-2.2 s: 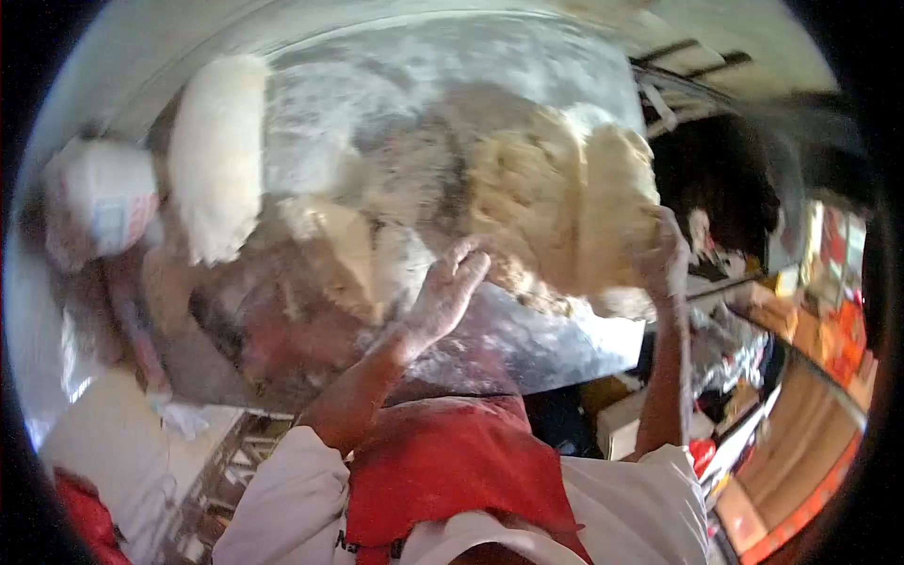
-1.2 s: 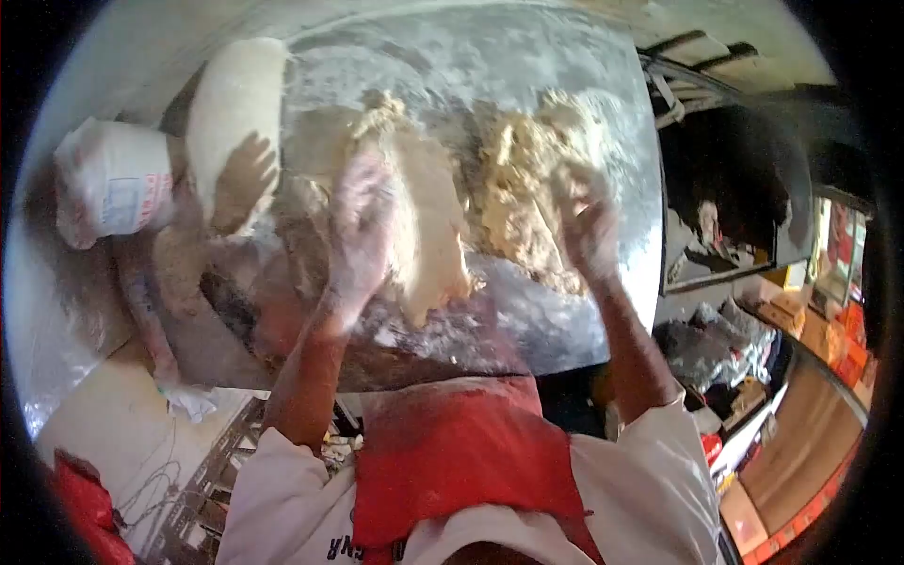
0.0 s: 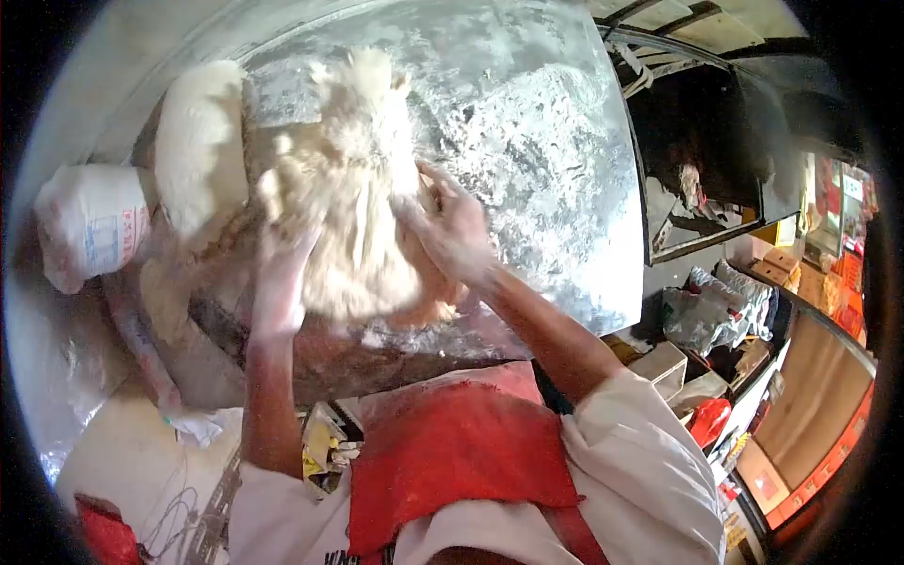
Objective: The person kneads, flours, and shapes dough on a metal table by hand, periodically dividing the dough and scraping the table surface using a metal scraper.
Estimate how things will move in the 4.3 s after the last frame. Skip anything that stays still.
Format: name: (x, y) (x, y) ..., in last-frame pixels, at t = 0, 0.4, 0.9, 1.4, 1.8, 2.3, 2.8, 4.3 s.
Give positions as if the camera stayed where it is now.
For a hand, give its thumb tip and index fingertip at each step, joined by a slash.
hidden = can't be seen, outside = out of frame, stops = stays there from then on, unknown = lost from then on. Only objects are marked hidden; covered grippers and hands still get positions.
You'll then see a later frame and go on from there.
large rough dough mass: (356, 212) (347, 212) (352, 203) (340, 223) (348, 228) (348, 228) (360, 222) (356, 209)
wooden-handled metal cleaver: (219, 328) (219, 328) (219, 328) (219, 328) (235, 329) (246, 345) (580, 344) (583, 162)
left hand: (312, 238)/(290, 217) (270, 226)/(297, 213) (293, 190)/(296, 173) (260, 358)/(235, 351) (264, 357)/(259, 357) (282, 393)/(266, 377) (376, 262)/(366, 223) (371, 218)/(350, 173)
right hand: (395, 208)/(429, 165) (363, 227)/(412, 162) (328, 228)/(382, 160) (340, 334)/(339, 314) (336, 367)/(319, 348) (261, 424)/(268, 367) (564, 342)/(566, 337) (574, 179)/(587, 180)

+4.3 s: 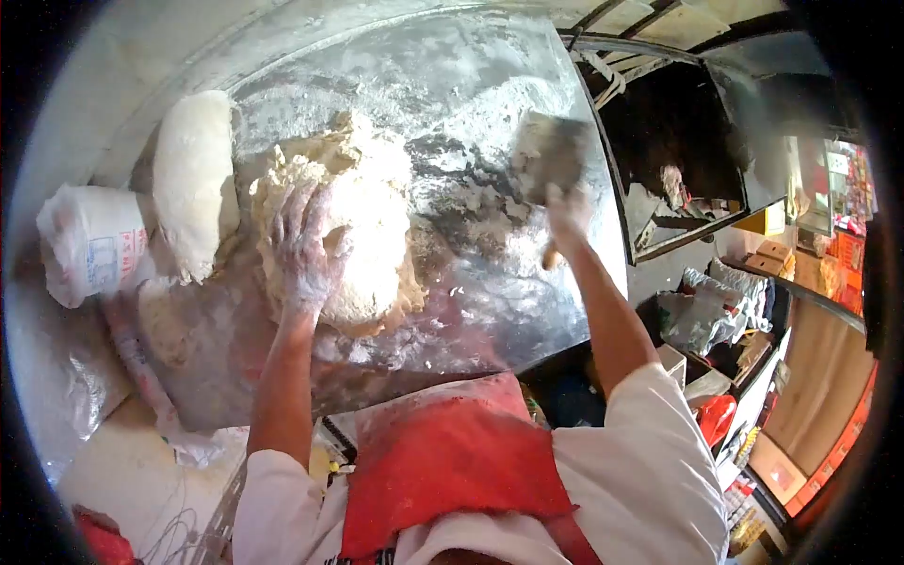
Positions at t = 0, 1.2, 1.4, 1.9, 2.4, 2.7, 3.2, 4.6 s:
wooden-handled metal cleaver: (551, 167) (434, 81) (522, 64) (470, 49) (537, 33) (560, 31) (515, 33) (477, 130)
left hand: (348, 229)/(327, 188) (341, 235)/(322, 197) (344, 232)/(320, 197) (341, 234)/(321, 201) (341, 242)/(326, 210) (341, 239)/(331, 210) (346, 256)/(329, 234) (335, 226)/(318, 191)
right hand: (545, 184)/(558, 185) (451, 97)/(476, 92) (519, 77)/(531, 77) (480, 53)/(496, 50) (539, 37)/(544, 44) (563, 38)/(569, 47) (517, 41)/(522, 49) (487, 170)/(495, 155)

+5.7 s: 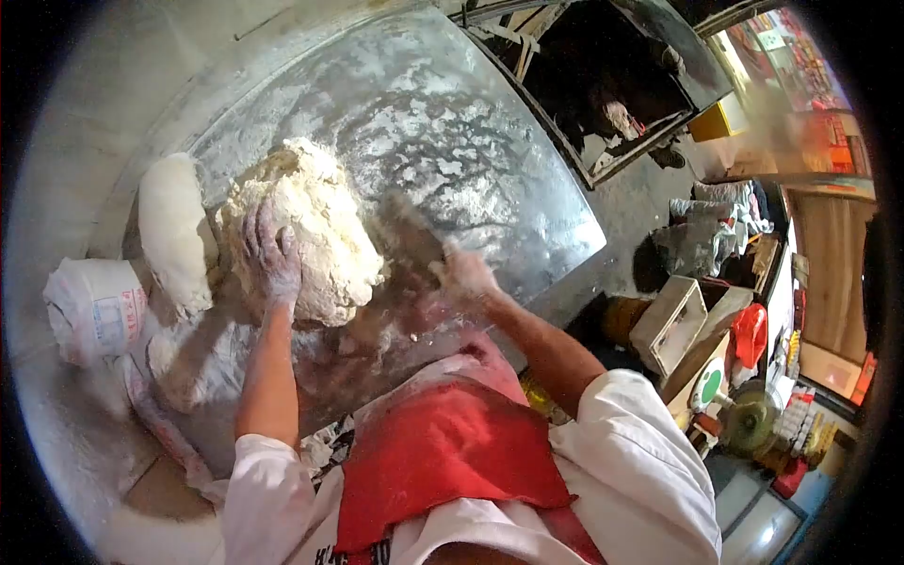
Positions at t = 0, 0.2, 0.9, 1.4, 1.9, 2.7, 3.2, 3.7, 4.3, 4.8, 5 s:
wooden-handled metal cleaver: (415, 237) (520, 224) (463, 189) (479, 192) (493, 193) (431, 80) (367, 164) (552, 166) (450, 284) (500, 262) (517, 186)
left hand: (286, 228)/(267, 201) (287, 228)/(267, 202) (287, 229)/(266, 203) (288, 228)/(265, 206) (285, 227)/(262, 209) (285, 233)/(262, 211) (282, 230)/(261, 209) (284, 227)/(261, 206) (269, 264)/(248, 233) (254, 412)/(227, 415) (271, 377)/(242, 372)
right hand: (443, 265)/(458, 250) (507, 250)/(520, 245) (494, 206)/(487, 183) (514, 180)/(501, 163) (530, 156)/(506, 146) (441, 84)/(444, 82) (380, 151)/(392, 139) (535, 176)/(546, 178) (440, 325)/(452, 315) (472, 313)/(497, 296) (492, 239)/(496, 226)

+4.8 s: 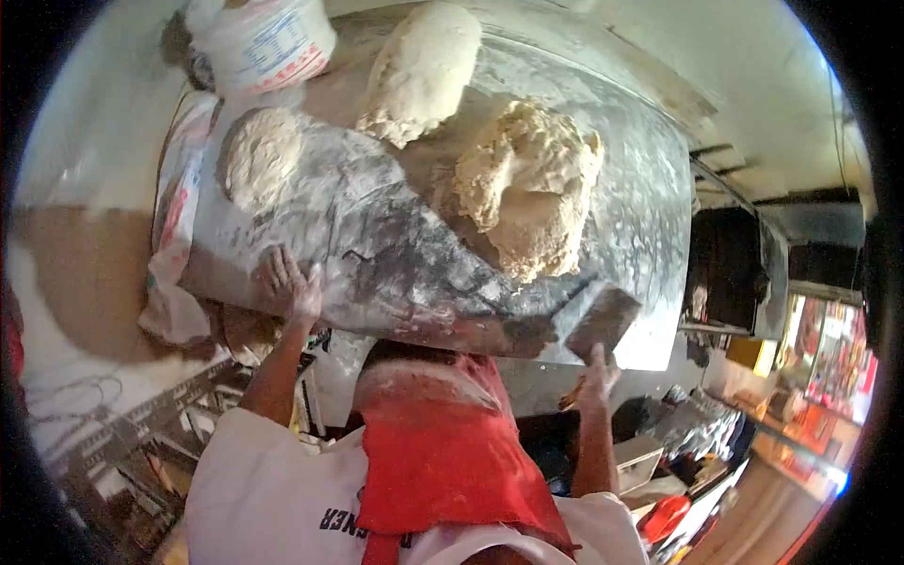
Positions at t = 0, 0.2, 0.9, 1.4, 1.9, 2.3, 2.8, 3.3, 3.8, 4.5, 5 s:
large rough dough mass: (528, 189) (528, 189) (535, 184) (546, 184) (541, 165) (541, 168) (535, 177) (538, 168) (527, 166) (530, 177) (536, 161)
wooden-handled metal cleaver: (602, 328) (652, 290) (650, 243) stops
left hand: (319, 265)/(290, 242) (392, 253)/(369, 222) (499, 179)/(465, 157) (519, 192)/(517, 173) (559, 167)/(560, 158) (555, 203)/(554, 186) (544, 235)/(540, 208) (541, 127)/(535, 115) (523, 175)/(517, 163) (503, 237)/(501, 213) (598, 144)/(589, 142)
right hand: (598, 344)/(606, 347) (649, 309)/(652, 304) (548, 233)/(587, 197) (563, 240)/(587, 212) (551, 142)/(556, 120) (554, 190)/(550, 166) (526, 237)/(525, 210) (531, 102)/(527, 97) (503, 149)/(506, 142) (482, 216)/(487, 208) (594, 124)/(599, 117)

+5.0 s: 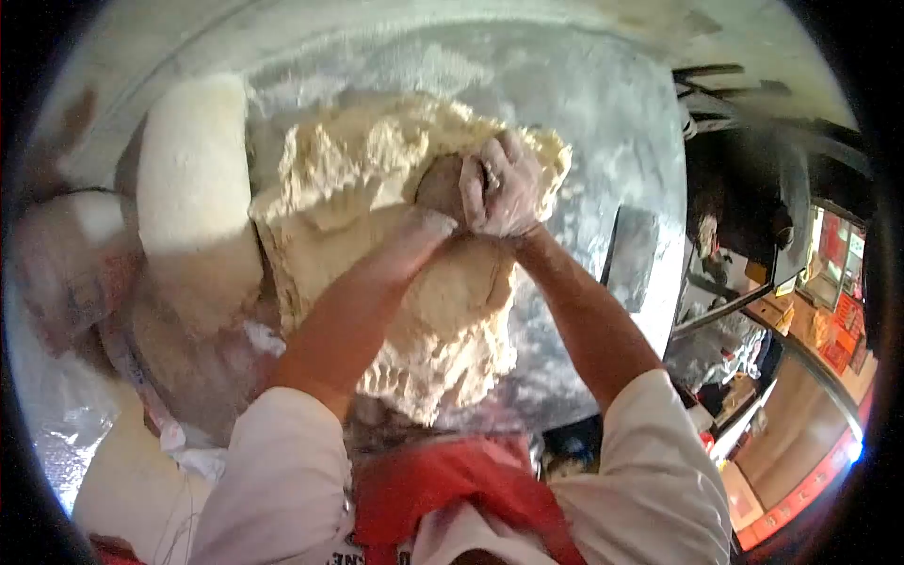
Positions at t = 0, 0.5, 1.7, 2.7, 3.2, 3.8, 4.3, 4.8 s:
left hand: (496, 173)/(483, 164) (495, 291)/(488, 284) (433, 347)/(418, 332) (55, 385)/(48, 370) (34, 271)/(39, 251) (39, 280)/(42, 263) (39, 281)/(43, 266) (41, 336)/(43, 321)
right hand: (465, 169)/(474, 146) (471, 305)/(470, 290) (373, 345)/(371, 332) (475, 437)/(483, 421) (480, 450)/(486, 441) (472, 437)/(479, 429) (454, 438)/(460, 428) (469, 434)/(472, 423)

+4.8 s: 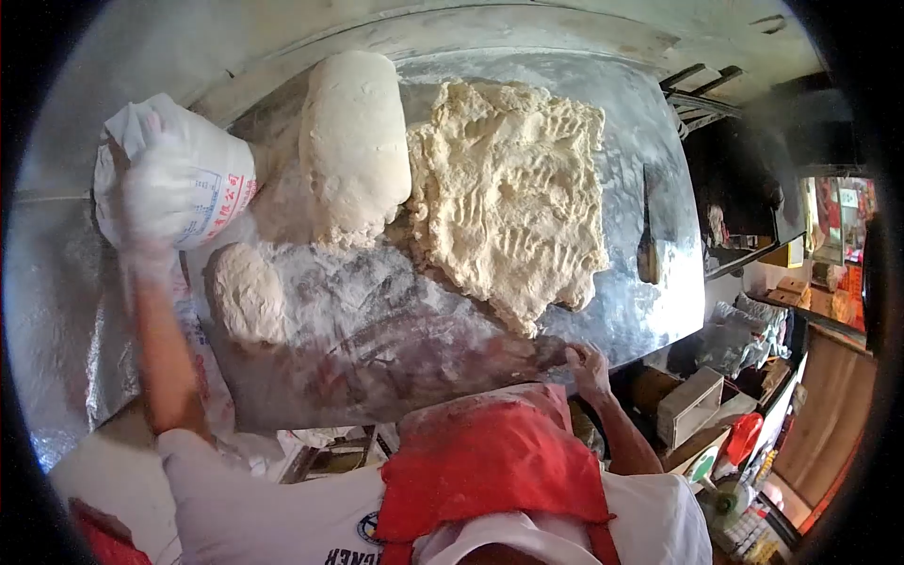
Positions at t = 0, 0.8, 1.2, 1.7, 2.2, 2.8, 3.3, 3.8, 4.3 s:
left hand: (161, 163)/(179, 147) (536, 167)/(524, 132) (500, 167)/(495, 154) (505, 138)/(512, 129) (525, 143)/(543, 128) (467, 105)/(455, 84) (490, 267)/(505, 248) (573, 203)/(559, 183) (548, 187)/(538, 170)
right hand: (571, 352)/(570, 345) (618, 333)/(616, 325) (539, 157)/(532, 138) (484, 144)/(478, 118) (538, 157)/(538, 129) (526, 108)/(524, 81) (560, 266)/(554, 247) (547, 193)/(545, 160) (529, 157)/(523, 132)

